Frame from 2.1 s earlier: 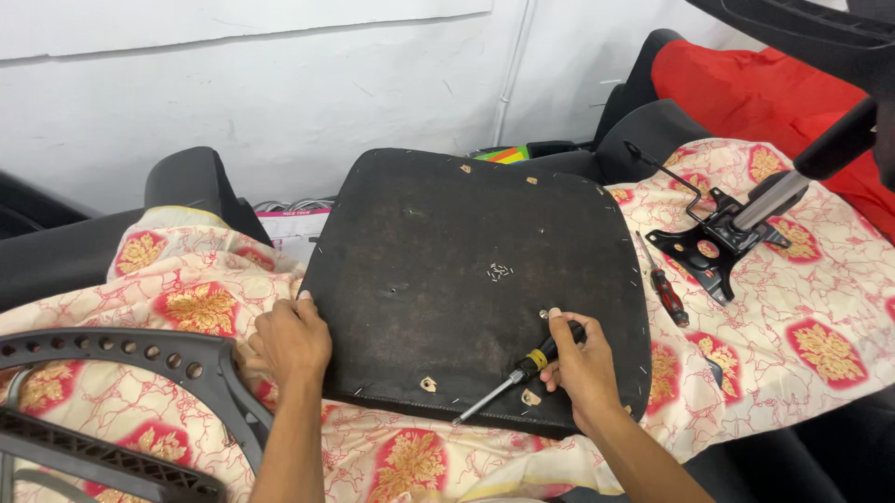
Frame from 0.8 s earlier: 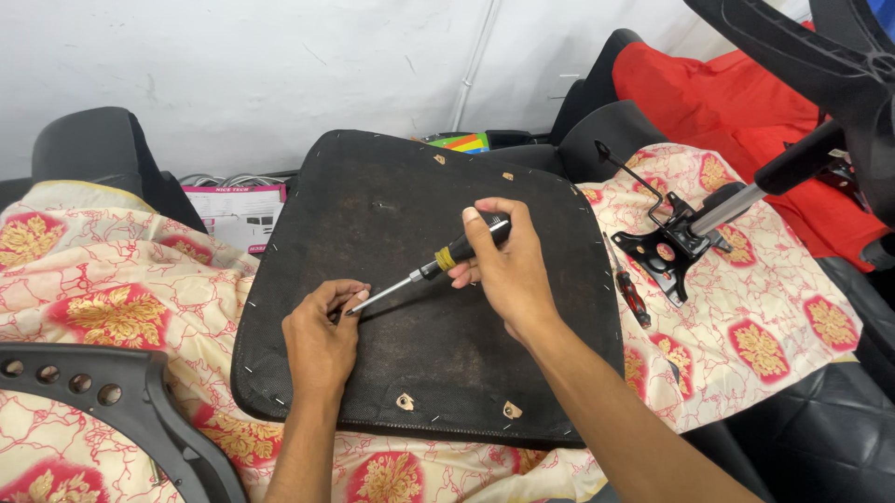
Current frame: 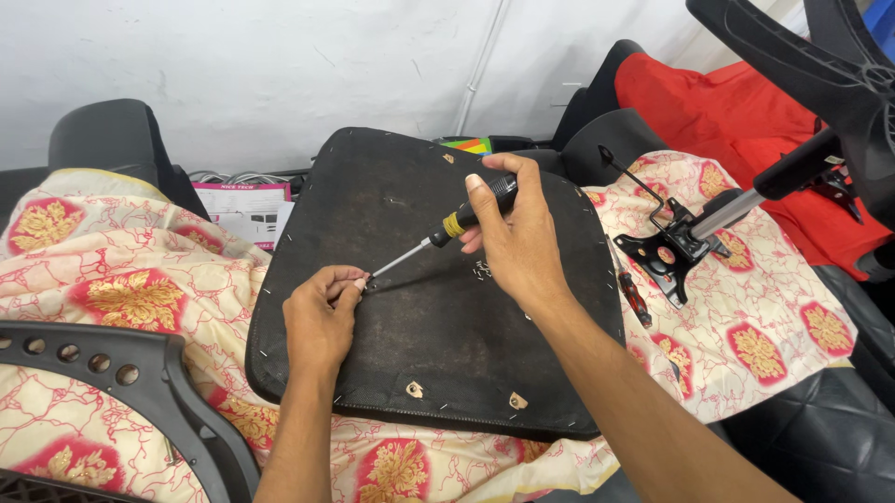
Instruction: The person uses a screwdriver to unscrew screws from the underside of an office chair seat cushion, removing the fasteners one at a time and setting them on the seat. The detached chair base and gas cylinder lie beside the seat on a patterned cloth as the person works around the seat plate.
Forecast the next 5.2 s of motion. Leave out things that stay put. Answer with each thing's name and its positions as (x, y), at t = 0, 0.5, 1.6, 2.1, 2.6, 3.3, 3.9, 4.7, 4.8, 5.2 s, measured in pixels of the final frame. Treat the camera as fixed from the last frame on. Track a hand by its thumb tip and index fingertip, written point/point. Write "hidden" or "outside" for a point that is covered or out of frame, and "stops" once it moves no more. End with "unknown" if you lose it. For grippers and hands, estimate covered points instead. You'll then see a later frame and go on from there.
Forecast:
black and yellow screwdriver: (447, 229) (427, 231) (405, 231) (404, 239) (393, 241) (389, 234) (386, 232) (395, 238) stops
left hand: (358, 283)/(360, 274) (364, 287)/(366, 278) (378, 280)/(370, 269) (377, 283)/(367, 271) (379, 283)/(373, 273) (380, 283)/(370, 273) (385, 283)/(372, 276) (379, 281)/(369, 276) stops
right hand: (471, 181)/(484, 163) (435, 189)/(452, 165) (399, 201)/(413, 171) (394, 225)/(423, 210) (377, 223)/(434, 219) (377, 218)/(435, 209) (361, 222)/(404, 200) (392, 213)/(443, 219) (397, 213)/(450, 225) (361, 210)/(421, 212)

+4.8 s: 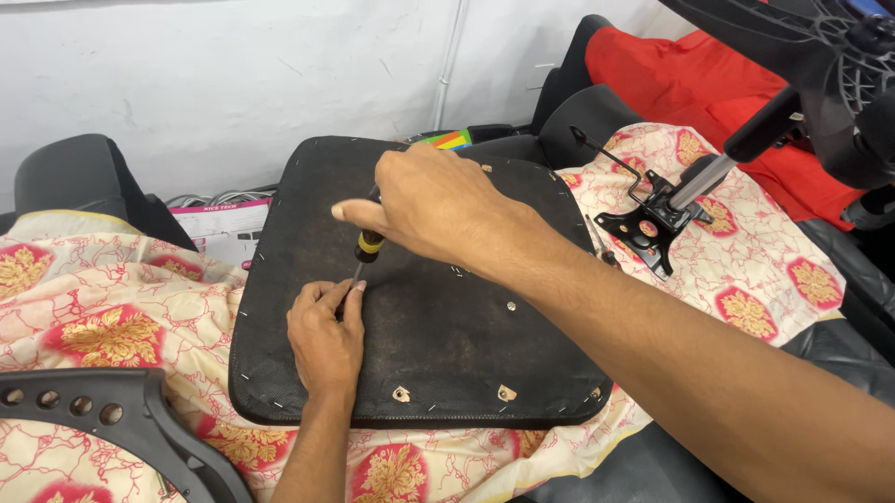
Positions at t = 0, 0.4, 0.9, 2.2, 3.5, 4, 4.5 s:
black and yellow screwdriver: (369, 243) (365, 249) (364, 251) (355, 249) (346, 265) (360, 267) (367, 253)
right hand: (362, 221)/(419, 225) (322, 225)/(384, 217) (349, 234)/(402, 227) (323, 215)/(402, 225) (306, 231)/(385, 253) (287, 259)/(335, 217) (364, 261)/(419, 244)

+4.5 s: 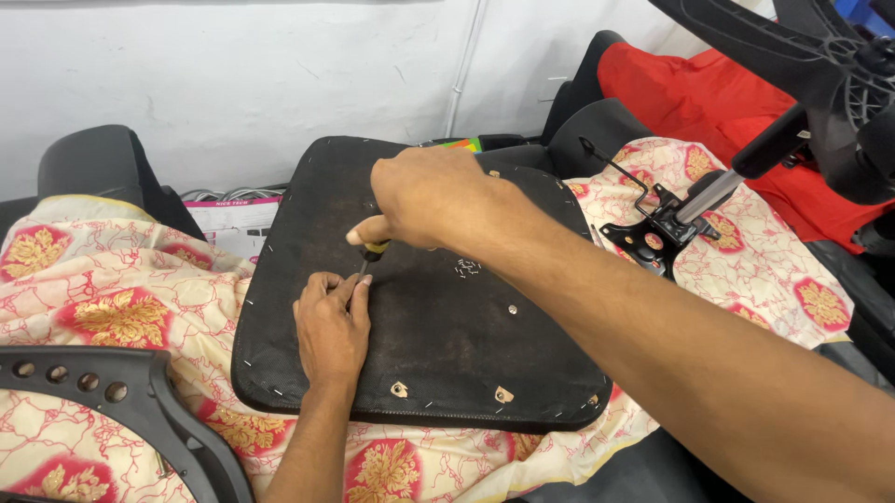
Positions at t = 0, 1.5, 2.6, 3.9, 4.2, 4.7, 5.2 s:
black and yellow screwdriver: (373, 249) (362, 253) (368, 244) (359, 246) (356, 239) (364, 252) (365, 251)
right hand: (370, 257)/(425, 242) (339, 204)/(410, 236) (321, 248)/(356, 207) (336, 253)/(346, 200) (333, 238)/(378, 205) (342, 206)/(409, 232) (324, 252)/(345, 206)

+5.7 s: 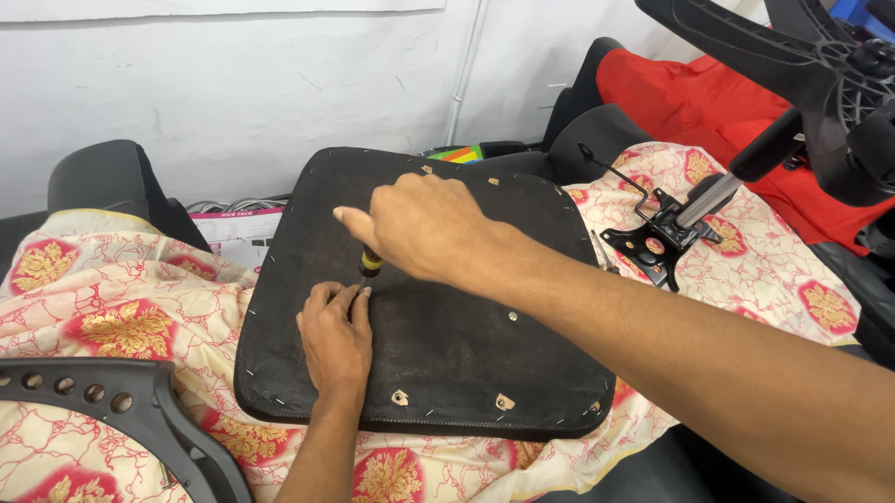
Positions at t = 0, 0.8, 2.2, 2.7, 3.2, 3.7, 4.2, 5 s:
black and yellow screwdriver: (371, 260) (374, 265) (369, 275) (489, 357) (613, 355) (615, 368) (642, 318) (586, 290)
left hand: (365, 295)/(358, 288) (367, 295)/(361, 287) (363, 296)/(358, 288) (364, 311)/(335, 281) (363, 313)/(340, 292) (366, 313)/(344, 298) (367, 317)/(342, 297) (499, 332)/(468, 291)
right hand: (355, 218)/(418, 244) (343, 268)/(375, 226) (357, 269)/(388, 259) (500, 380)/(519, 373) (630, 366)/(626, 391) (632, 378)/(644, 390) (609, 331)/(613, 340) (584, 306)/(584, 311)

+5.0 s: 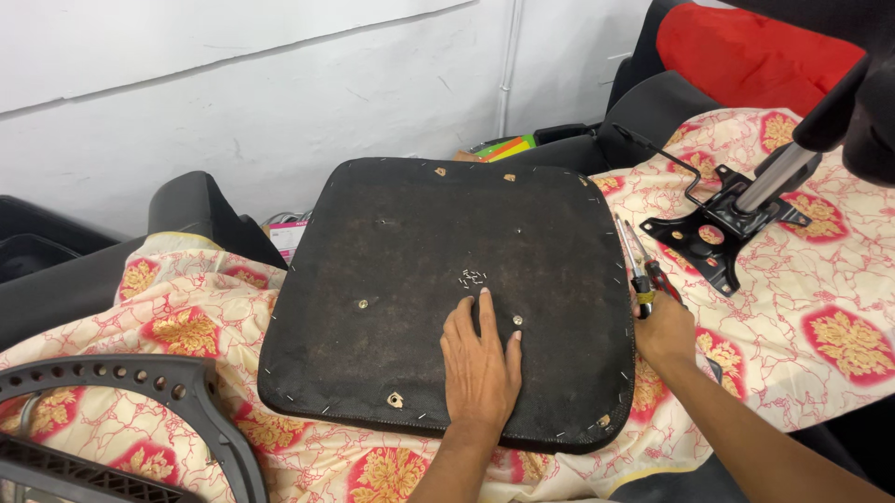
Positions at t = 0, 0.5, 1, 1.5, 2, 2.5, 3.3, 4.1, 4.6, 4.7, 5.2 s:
black and yellow screwdriver: (642, 286) (676, 310) (648, 282) (632, 274) (637, 371) (631, 387) (649, 301) (541, 242) (601, 277) (605, 277) (561, 240)
black chair seat cushion: (453, 293) (442, 291) (448, 286) (441, 291) (432, 327) (406, 342) stops
left hand: (516, 336)/(482, 294) (471, 316)/(440, 297) (507, 330)/(515, 317) (482, 328)/(507, 329) (482, 325)/(485, 305) (499, 329)/(494, 330) (493, 307)/(503, 302) (508, 316)/(498, 309) (502, 302)/(495, 290) (502, 301)/(496, 291) (510, 301)/(504, 292)
right hand: (639, 306)/(641, 310) (625, 340)/(642, 347) (603, 307)/(629, 318) (596, 289)/(617, 295) (588, 396)/(619, 401) (599, 421)/(616, 434) (646, 290)/(683, 231) (535, 231)/(552, 172) (604, 257)/(637, 205) (612, 256)/(646, 204) (564, 223)/(588, 160)

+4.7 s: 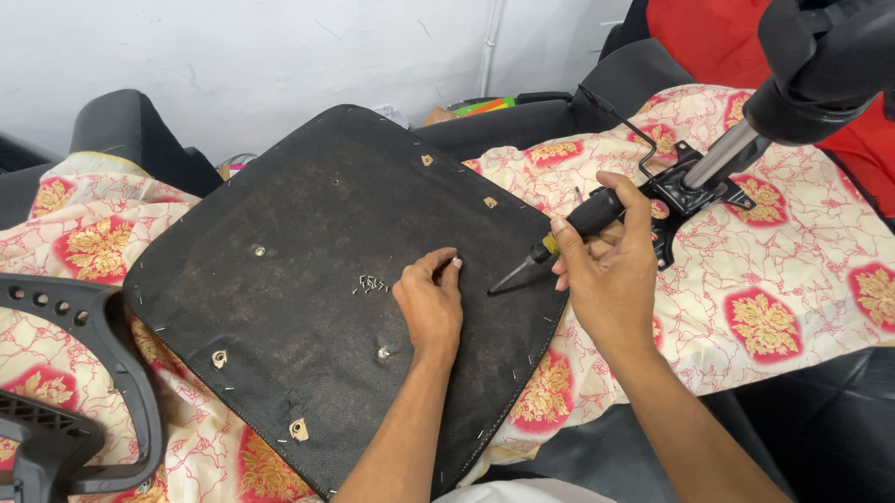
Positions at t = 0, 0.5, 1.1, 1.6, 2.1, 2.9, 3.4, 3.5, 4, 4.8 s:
black and yellow screwdriver: (550, 246) (507, 202) (483, 199) (482, 212) (479, 219) (462, 216) (470, 217) (467, 217) (469, 225) (473, 216)
right hand: (559, 224)/(601, 173) (511, 183)/(542, 117) (478, 182)/(497, 117) (472, 185)/(516, 159) (462, 212)/(487, 166) (447, 203)/(487, 175) (449, 195)/(513, 188) (436, 208)/(466, 172) (462, 196)/(522, 193) (443, 210)/(477, 173)

